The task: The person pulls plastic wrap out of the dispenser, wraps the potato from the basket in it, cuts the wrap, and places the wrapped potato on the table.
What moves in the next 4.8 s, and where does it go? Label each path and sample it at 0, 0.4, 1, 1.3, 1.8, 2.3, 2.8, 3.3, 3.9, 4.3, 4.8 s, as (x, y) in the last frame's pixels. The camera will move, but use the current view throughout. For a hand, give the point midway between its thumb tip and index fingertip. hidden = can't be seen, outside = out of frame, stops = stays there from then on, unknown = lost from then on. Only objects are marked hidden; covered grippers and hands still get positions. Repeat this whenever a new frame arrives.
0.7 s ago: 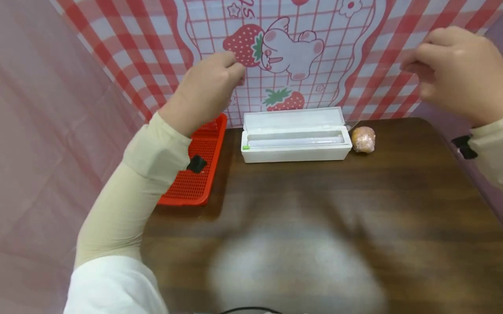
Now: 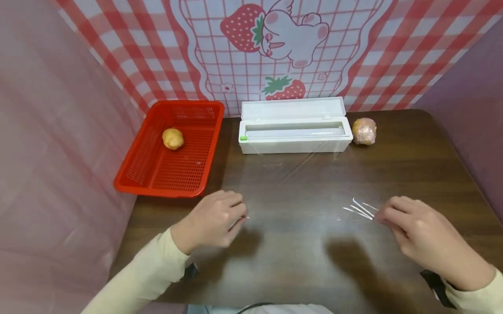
clear plastic wrap sheet: (305, 181) (300, 189) (299, 191) (298, 192) (299, 193) (296, 194) (297, 191) (299, 192) (298, 191) (297, 190) (299, 185)
yellow potato: (173, 139) (173, 139) (173, 139) (173, 139) (173, 139) (173, 139) (173, 139) (177, 140) (181, 122) (234, 128) (291, 197)
left hand: (248, 217) (255, 233) (258, 245) (260, 244) (249, 224) (190, 141) (176, 122) (181, 138) (187, 123) (238, 132) (293, 194)
right hand: (382, 218) (353, 238) (353, 245) (353, 245) (358, 244) (349, 232) (347, 229) (353, 229) (346, 223) (338, 212) (329, 209)

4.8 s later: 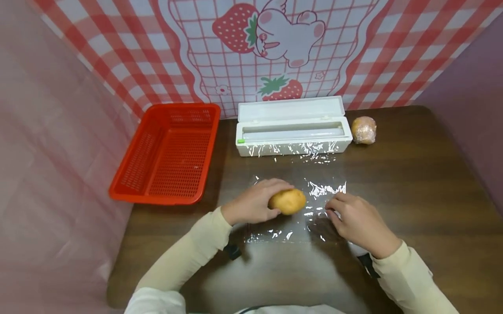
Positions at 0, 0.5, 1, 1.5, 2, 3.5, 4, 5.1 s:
clear plastic wrap sheet: (297, 188) (299, 187) (298, 187) (297, 184) (298, 182) (297, 175) (297, 173) (295, 169)
yellow potato: (288, 201) (300, 208) (298, 211) (298, 210) (299, 210) (298, 204) (295, 200) (301, 186)
left hand: (291, 198) (304, 208) (301, 211) (301, 214) (300, 226) (299, 210) (296, 199) (300, 185)
right hand: (328, 212) (316, 238) (316, 230) (318, 219) (318, 218) (306, 208) (305, 199) (305, 172)

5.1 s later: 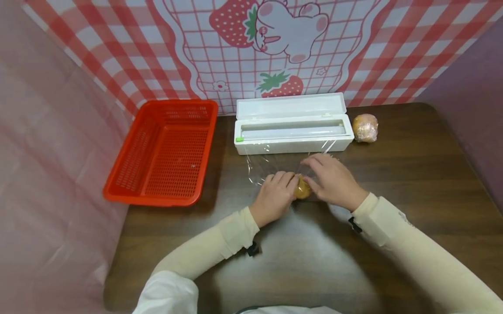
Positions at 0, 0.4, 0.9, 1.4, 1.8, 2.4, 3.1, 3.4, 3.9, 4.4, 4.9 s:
clear plastic wrap sheet: (296, 169) (298, 167) (296, 164) (296, 166) (294, 167) (278, 177) stops
yellow potato: (301, 187) (295, 186) (293, 181) (295, 177) (295, 172) (292, 173) stops
green slide cutter: (240, 140) (240, 140) (240, 140) (240, 140) (240, 140) hidden hidden hidden (243, 141) (263, 140) (313, 138)
left hand: (300, 185) (299, 180) (297, 176) (296, 177) (295, 173) (255, 140) (251, 144) stops
right hand: (306, 173) (299, 186) (297, 179) (298, 175) (298, 171) (267, 143) (255, 144) (256, 142) (256, 141) (274, 139) (319, 136)

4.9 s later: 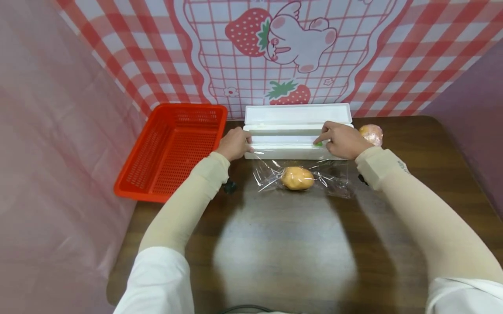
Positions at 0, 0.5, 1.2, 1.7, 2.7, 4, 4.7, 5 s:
clear plastic wrap sheet: (301, 176) (301, 176) (301, 176) (304, 174) (301, 173) (309, 183) stops
green slide cutter: (318, 144) (329, 144) (353, 143) stops
left hand: (256, 149) (257, 149) (257, 149) (257, 149) (299, 175) (295, 184) (297, 187) (298, 185)
right hand: (325, 143) (337, 143) (358, 143) (312, 169) (301, 175) (304, 187) (305, 183) (304, 183)

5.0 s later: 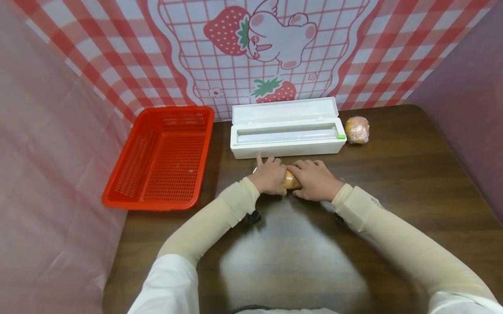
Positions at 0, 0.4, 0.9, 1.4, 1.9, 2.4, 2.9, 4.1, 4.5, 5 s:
clear plastic wrap sheet: (291, 180) (294, 182) (293, 180) (292, 179) (301, 172) (305, 174) (308, 170) (295, 181) (295, 183) (296, 176)
yellow potato: (291, 180) (293, 182) (293, 180) (296, 176) (304, 162) (307, 161) (310, 164) (295, 175) stops
left hand: (289, 182) (291, 188) (291, 186) (303, 185) (311, 167) (316, 157) (315, 166) (306, 159) (308, 164) (307, 170)
right hand: (294, 179) (296, 185) (297, 180) (298, 179) (303, 157) (307, 144) unknown

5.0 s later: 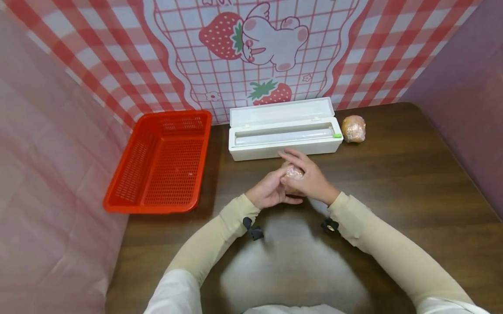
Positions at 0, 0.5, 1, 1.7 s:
clear plastic wrap sheet: (294, 175) (296, 190) (296, 194) (303, 173)
yellow potato: (294, 177) (296, 190) (296, 194) (303, 173)
left hand: (304, 170) (307, 178) (306, 182) (306, 159)
right hand: (285, 167) (287, 180) (287, 182) (308, 164)

